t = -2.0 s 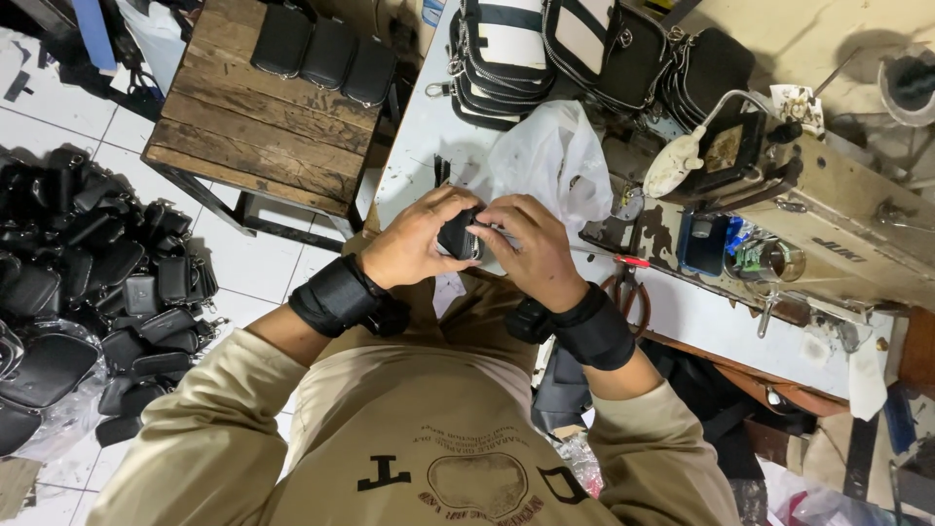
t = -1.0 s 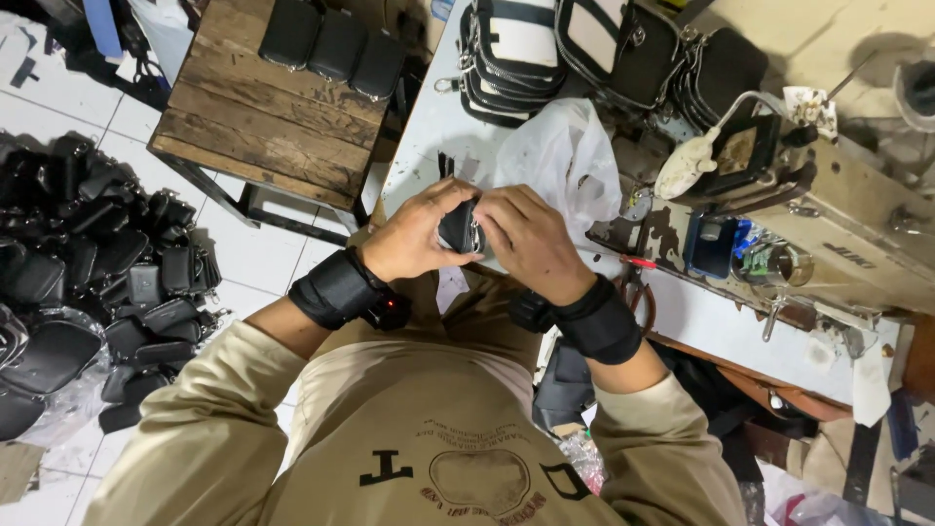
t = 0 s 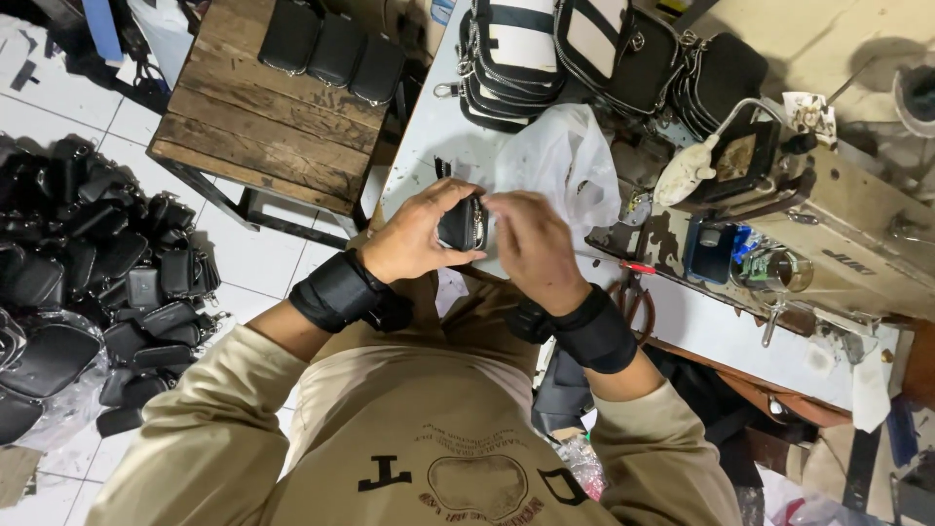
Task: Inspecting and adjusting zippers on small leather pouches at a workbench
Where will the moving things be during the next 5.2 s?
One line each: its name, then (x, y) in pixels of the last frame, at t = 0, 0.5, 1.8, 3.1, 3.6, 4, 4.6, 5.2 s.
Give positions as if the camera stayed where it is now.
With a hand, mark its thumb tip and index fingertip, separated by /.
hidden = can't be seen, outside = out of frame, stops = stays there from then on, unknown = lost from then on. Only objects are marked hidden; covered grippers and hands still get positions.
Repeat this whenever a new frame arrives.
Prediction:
left hand: (479, 259)/(479, 192) (481, 250)/(477, 173) (481, 237)/(484, 193) (472, 197)/(479, 192) (437, 150)/(448, 151) (469, 285)/(480, 200) (481, 267)/(491, 210) (487, 262)/(492, 210)
right hand: (499, 210)/(487, 202) (476, 220)/(478, 186) (488, 203)/(501, 178) (489, 207)/(502, 178) (482, 228)/(490, 189) (493, 215)/(493, 182) (494, 206)/(501, 194) (486, 222)/(488, 210)

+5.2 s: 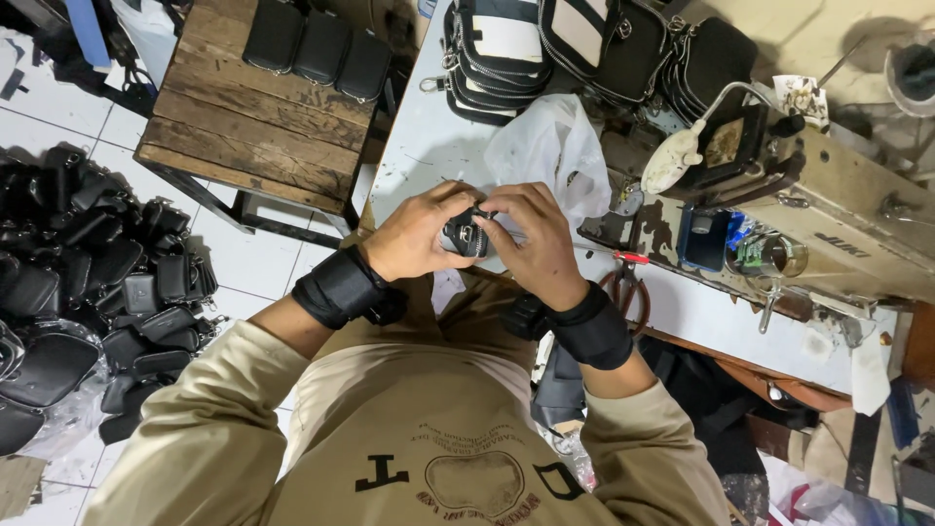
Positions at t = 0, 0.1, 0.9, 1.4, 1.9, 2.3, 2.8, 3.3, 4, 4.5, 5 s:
small black leather zip pouch: (466, 231) (466, 230) (471, 229) (471, 223) (469, 225) (463, 220) (461, 218) (464, 218) (463, 221) (460, 218) (485, 233)
left hand: (481, 259)/(484, 206) (482, 260)/(484, 205) (487, 259)/(486, 204) (489, 251)/(485, 198) (485, 252)/(485, 195) (479, 248)/(482, 188) (474, 245)/(480, 184) (478, 248)/(482, 185) (477, 248)/(482, 185) (477, 249)/(469, 183) (489, 272)/(490, 196)
right hand: (477, 218)/(479, 205) (478, 218)/(482, 207) (486, 213)/(485, 204) (492, 208)/(491, 200) (491, 210)/(491, 195) (483, 200)/(483, 190) (482, 200)/(481, 170) (483, 198)/(483, 193) (486, 205)/(490, 191) (485, 207)/(471, 180) (470, 269)/(486, 182)

